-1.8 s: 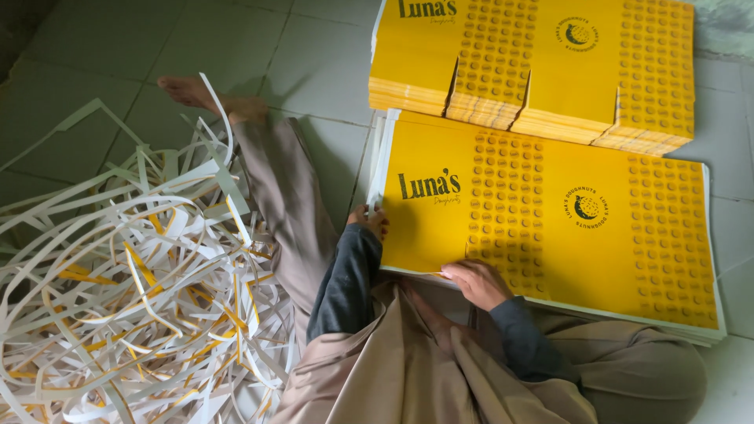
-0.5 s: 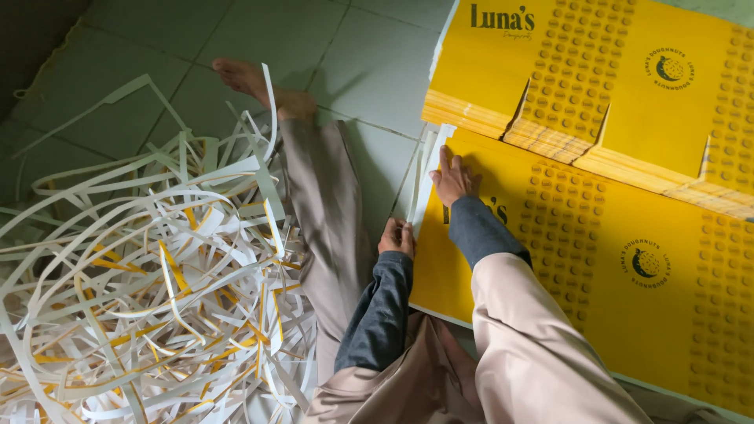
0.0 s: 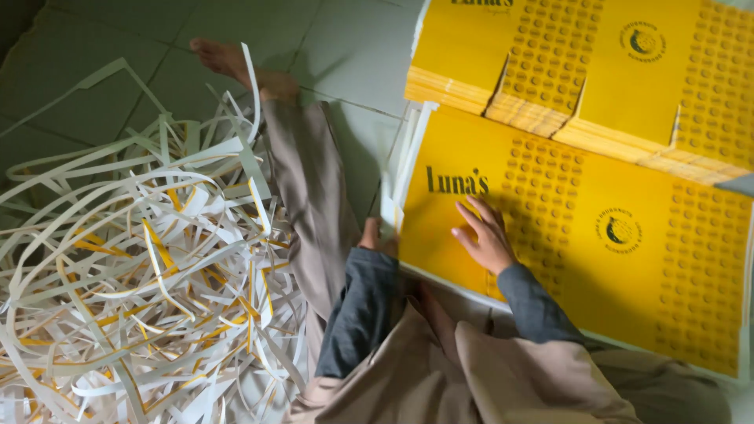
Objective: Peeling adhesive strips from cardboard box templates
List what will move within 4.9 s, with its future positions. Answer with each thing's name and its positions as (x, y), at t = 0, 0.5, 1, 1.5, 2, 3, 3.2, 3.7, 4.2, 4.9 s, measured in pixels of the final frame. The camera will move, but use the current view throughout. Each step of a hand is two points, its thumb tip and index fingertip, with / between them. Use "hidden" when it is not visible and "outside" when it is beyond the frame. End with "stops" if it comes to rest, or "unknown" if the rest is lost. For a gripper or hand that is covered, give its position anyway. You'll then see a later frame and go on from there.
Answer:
yellow Luna's box template: (571, 224) (571, 224) (571, 224) (571, 224) (571, 224) (581, 229) (593, 229) stops
white L-shaped paper strip: (390, 206) (384, 269) (383, 244) (409, 269) (291, 265) (309, 279) stops
thin white branched paper strip: hidden hidden hidden hidden hidden (563, 300) (575, 299) (625, 287) (597, 249) (680, 231)
left hand: (394, 239)/(382, 224) (400, 290)/(394, 284) (491, 288)/(481, 291) (466, 264)/(476, 265) (274, 300)/(275, 276) (536, 308)/(545, 262) (558, 310)/(561, 288) (590, 291)/(584, 270) (609, 257)/(615, 265) (592, 305)/(606, 278)
right hand: (454, 232)/(455, 204) (447, 250)/(456, 216) (512, 268)/(517, 239) (571, 264)/(571, 242) (557, 318)/(549, 293) (576, 318)/(583, 316) (583, 309)/(587, 311) (635, 306)/(632, 324) (628, 312)/(627, 304) (732, 341)/(738, 336)

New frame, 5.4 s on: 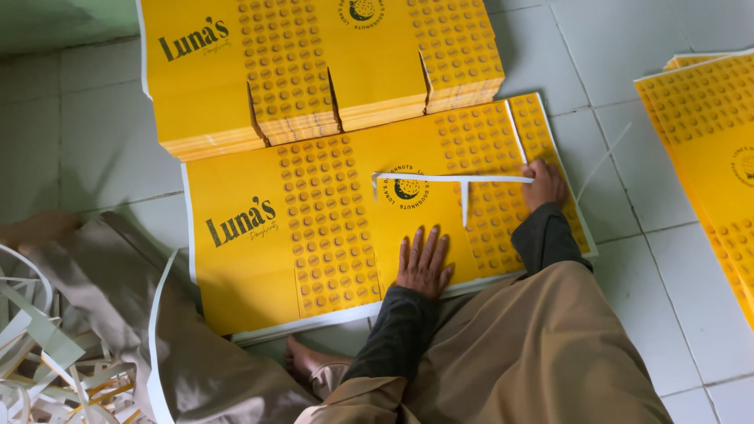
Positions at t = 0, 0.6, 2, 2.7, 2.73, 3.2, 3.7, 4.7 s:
yellow Luna's box template: (363, 212) (363, 212) (403, 218) (354, 140) (350, 134) (353, 31) (349, 51) (331, 47)
thin white branched paper strip: (462, 179) (411, 230) hidden hidden hidden hidden hidden hidden
left hand: (453, 266)/(447, 236) (442, 265)/(395, 224) (257, 278)/(216, 267) (188, 253)/(170, 244) (182, 247)/(167, 236) (196, 161)/(163, 145) (180, 128)/(157, 122) (221, 188)/(184, 174)
right hand: (521, 168)/(532, 176) (437, 240)/(428, 231) (583, 245)/(592, 239) (554, 159)/(563, 144) (550, 150)/(558, 136) (499, 59)/(520, 44) (518, 93)/(514, 69) (505, 84)/(513, 91)

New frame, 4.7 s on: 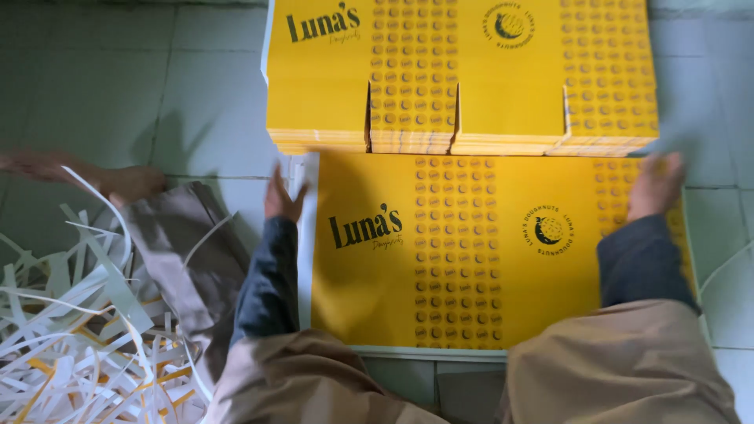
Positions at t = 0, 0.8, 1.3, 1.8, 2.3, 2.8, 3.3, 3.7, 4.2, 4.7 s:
yellow Luna's box template: (501, 250) (501, 250) (501, 250) (506, 269) (536, 291) (500, 318) stops
long white strip with yellow tabs: hidden hidden hidden hidden hidden (355, 224) (346, 287) (353, 286) (330, 286) (303, 348)
left hand: (308, 185)/(276, 163) (334, 279)/(310, 263) (320, 271)/(307, 261) (321, 286)/(311, 273) (362, 281)/(353, 281) (351, 285)/(346, 284) (354, 322)/(345, 313) (367, 325)/(353, 307) (340, 320)/(337, 314) (332, 379)/(325, 368)
right hand: (660, 149)/(662, 156) (394, 369)/(391, 340) (396, 362)/(388, 348) (412, 368)/(410, 366) (362, 298)/(357, 271) (355, 242)/(352, 215) (352, 209)/(343, 183) (353, 211)/(348, 185) (364, 245)/(360, 217) (370, 313)/(370, 272)

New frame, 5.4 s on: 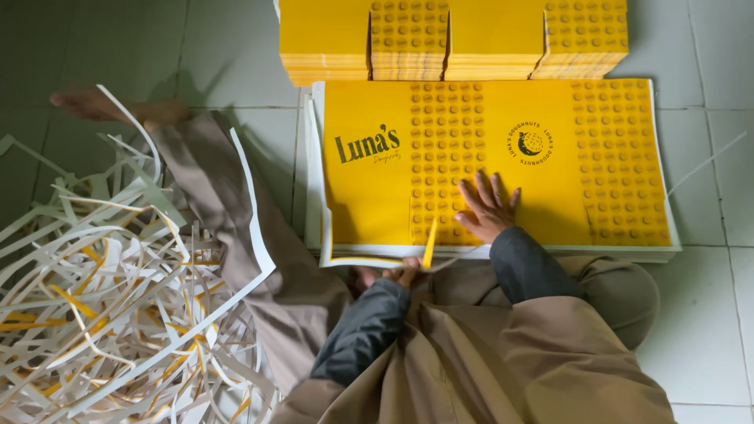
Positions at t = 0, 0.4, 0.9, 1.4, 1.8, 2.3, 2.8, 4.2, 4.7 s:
yellow Luna's box template: (485, 163) (448, 154) stops
long white strip with yellow tabs: (342, 259) (314, 227) (342, 242) (347, 239) (373, 238) (390, 230) (386, 252) (439, 146) (402, 153)
left hand: (424, 256)/(416, 251) (391, 229)/(405, 224) (455, 258)/(460, 259) (515, 235)/(500, 235) (542, 237)/(536, 235) (556, 217)/(562, 215) (542, 214)/(556, 194) (503, 218)/(504, 208) (441, 213)/(407, 183)
right hand: (456, 214)/(460, 183) (465, 181)/(456, 159) (476, 215)/(471, 181) (537, 222)/(546, 182) (525, 216)/(544, 174) (600, 219)/(615, 212) (610, 211)/(610, 208) (633, 144)/(637, 149) (450, 198)/(444, 178)

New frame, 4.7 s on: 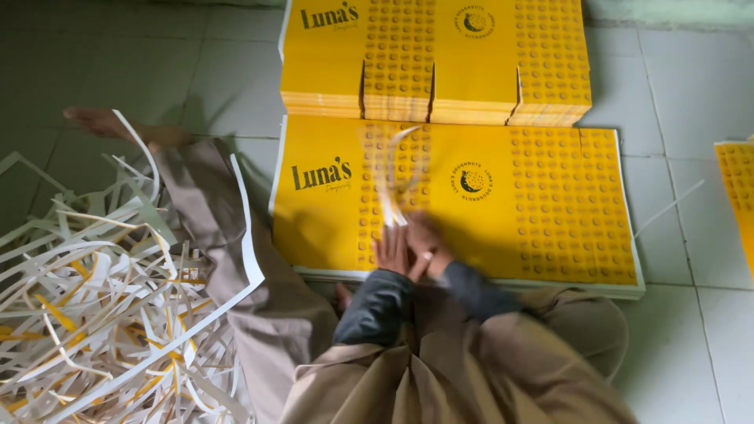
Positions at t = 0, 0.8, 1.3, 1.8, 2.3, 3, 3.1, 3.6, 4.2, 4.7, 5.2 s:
yellow Luna's box template: (436, 198) (436, 198) (432, 199) (442, 200) (440, 203) (455, 125) (448, 111) (437, 42) (435, 42) (441, 58) (441, 58)
long white strip with yellow tabs: (392, 194) outside (70, 276) stops
left hand: (424, 253)/(393, 223) (22, 422)/(10, 368) (309, 229)/(277, 213) (294, 233)/(277, 216) (289, 234)/(272, 215) (285, 179)/(268, 153) (285, 166)/(274, 145) (298, 90)/(278, 78) (306, 95)/(276, 83) (332, 215)/(310, 197) (330, 219)/(318, 206)
right hand: (433, 239)/(428, 220) (543, 237)/(554, 223) (586, 257)/(617, 258) (584, 259)/(602, 257) (585, 267)/(598, 268) (629, 195)/(637, 193) (620, 171)/(626, 165) (581, 87)/(601, 77) (585, 83)/(589, 97) (435, 200)/(433, 182) (333, 215)/(321, 193)

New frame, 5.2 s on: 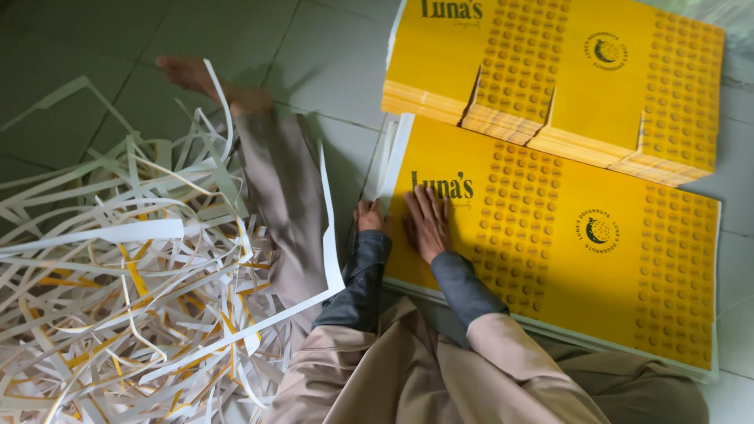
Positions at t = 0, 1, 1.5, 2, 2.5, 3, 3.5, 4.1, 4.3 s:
narrow white paper strip: hidden hidden hidden hidden hidden (388, 164) (383, 176) stops
left hand: (390, 216)/(380, 199) (384, 212)/(378, 200) (377, 205)/(377, 197) (375, 203)/(377, 191) (382, 208)/(378, 200) (384, 196)/(382, 198) (366, 196)/(371, 202) (387, 216)/(381, 218) (373, 206)/(376, 209)
right hand: (409, 218)/(405, 192) (394, 224)/(401, 192) (391, 230)/(399, 198) (396, 293)/(379, 249) (396, 276)/(396, 274) (399, 227)/(401, 203) (394, 187)/(398, 161) (400, 169)/(410, 136) (407, 232)/(399, 196)

